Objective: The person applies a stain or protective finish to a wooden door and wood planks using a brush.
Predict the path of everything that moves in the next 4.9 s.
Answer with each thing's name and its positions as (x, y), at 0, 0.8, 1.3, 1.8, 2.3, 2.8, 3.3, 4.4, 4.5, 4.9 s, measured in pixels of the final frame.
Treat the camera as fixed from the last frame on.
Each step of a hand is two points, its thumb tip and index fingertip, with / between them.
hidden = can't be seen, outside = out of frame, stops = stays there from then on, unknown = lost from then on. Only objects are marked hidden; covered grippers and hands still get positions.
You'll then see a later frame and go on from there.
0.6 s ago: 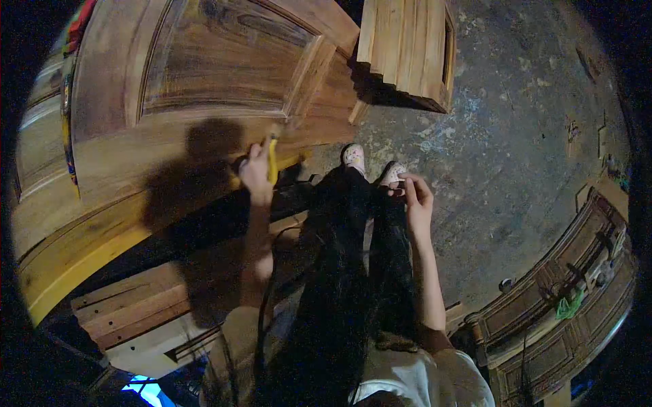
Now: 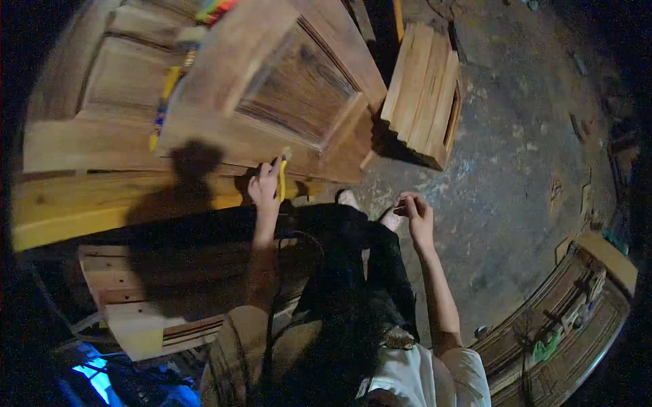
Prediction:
narrow yellow-handled paintbrush: (283, 171) (183, 145) (224, 122) (251, 93) (271, 19) outside hidden outside outside outside
left hand: (272, 174)/(277, 157) (181, 135)/(168, 116) (219, 114)/(210, 96) (246, 103)/(238, 90) (194, 127)/(200, 133) (194, 125)/(200, 131) (192, 122)/(199, 132) (193, 123)/(201, 134) (192, 124)/(199, 135) (188, 121)/(197, 135)
right hand: (409, 195)/(401, 196) (340, 143)/(332, 141) (341, 79)/(335, 82) (242, 116)/(238, 79) (280, 19)/(275, 9) outside outside outside outside outside

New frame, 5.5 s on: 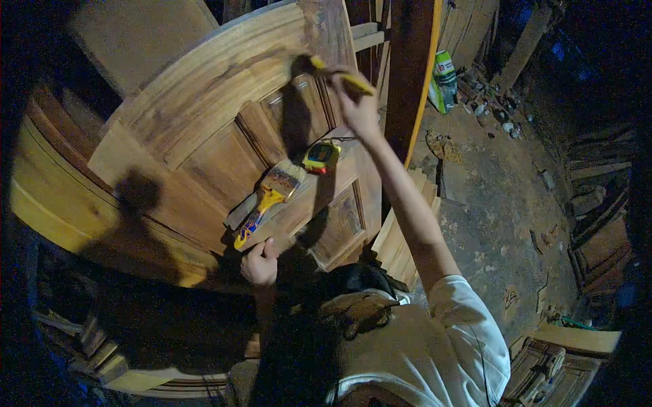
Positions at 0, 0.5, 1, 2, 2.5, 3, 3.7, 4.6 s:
narrow yellow-handled paintbrush: (336, 74) (357, 57) (328, 61) (313, 45) (297, 44) (242, 65) (321, 16) (349, 23)
right hand: (334, 81)/(331, 74) (355, 57)/(353, 52) (328, 64)/(329, 60) (316, 57)/(310, 42) (299, 46)/(300, 39) (260, 61)/(263, 52) (321, 32)/(316, 21) (353, 33)/(350, 23)

